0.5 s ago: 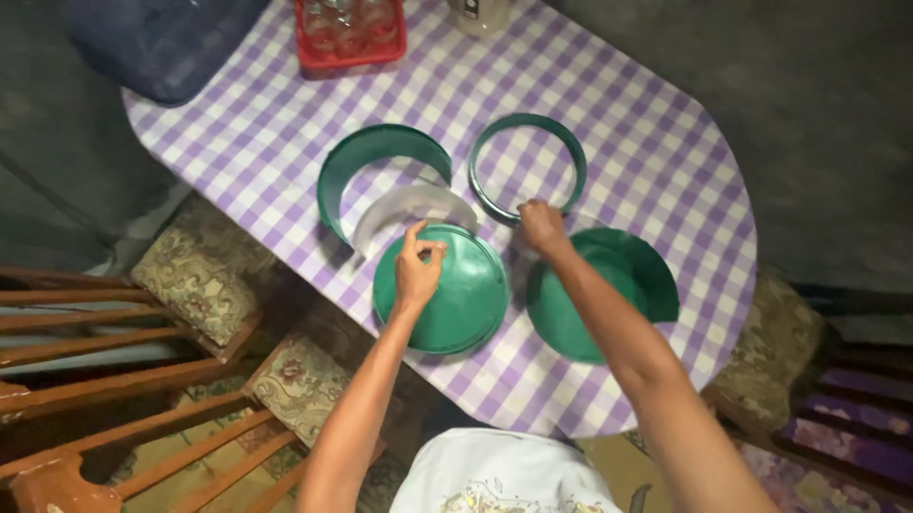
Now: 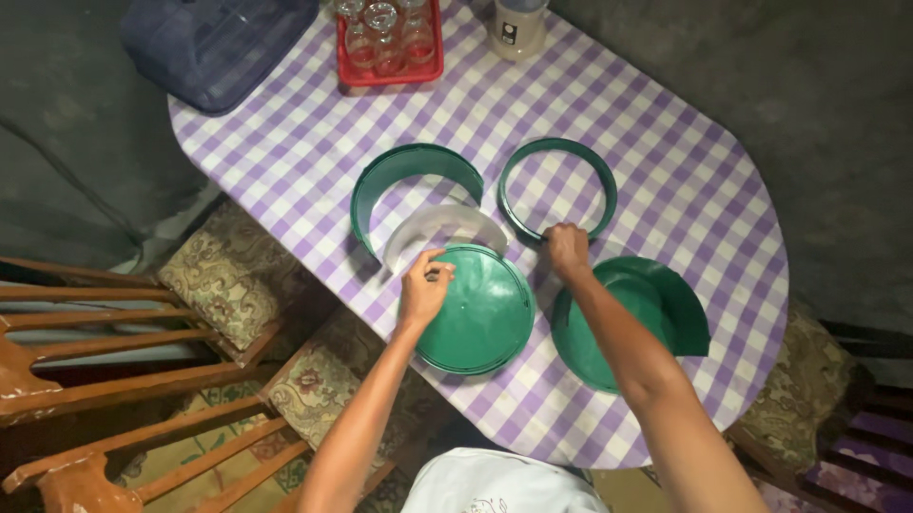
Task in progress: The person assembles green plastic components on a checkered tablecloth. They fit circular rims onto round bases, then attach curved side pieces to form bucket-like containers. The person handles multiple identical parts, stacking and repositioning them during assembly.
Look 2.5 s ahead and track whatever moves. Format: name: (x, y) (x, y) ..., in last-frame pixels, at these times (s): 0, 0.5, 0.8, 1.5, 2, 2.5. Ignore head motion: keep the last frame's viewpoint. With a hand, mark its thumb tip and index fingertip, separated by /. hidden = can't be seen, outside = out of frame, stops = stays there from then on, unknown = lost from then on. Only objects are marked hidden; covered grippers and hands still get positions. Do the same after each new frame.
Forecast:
green plastic ring: (558, 190) (568, 173) (611, 177) (673, 266) (661, 324) (663, 310)
left hand: (446, 266)/(441, 249) (502, 247)/(495, 228) (535, 231)/(523, 204) (578, 260)/(586, 242) (610, 256)/(621, 253) (585, 269)/(593, 262)
right hand: (550, 242)/(546, 240) (550, 234)/(552, 224) (556, 266)/(563, 253) (770, 284)/(767, 266) (771, 300)/(750, 281) (783, 296)/(765, 292)

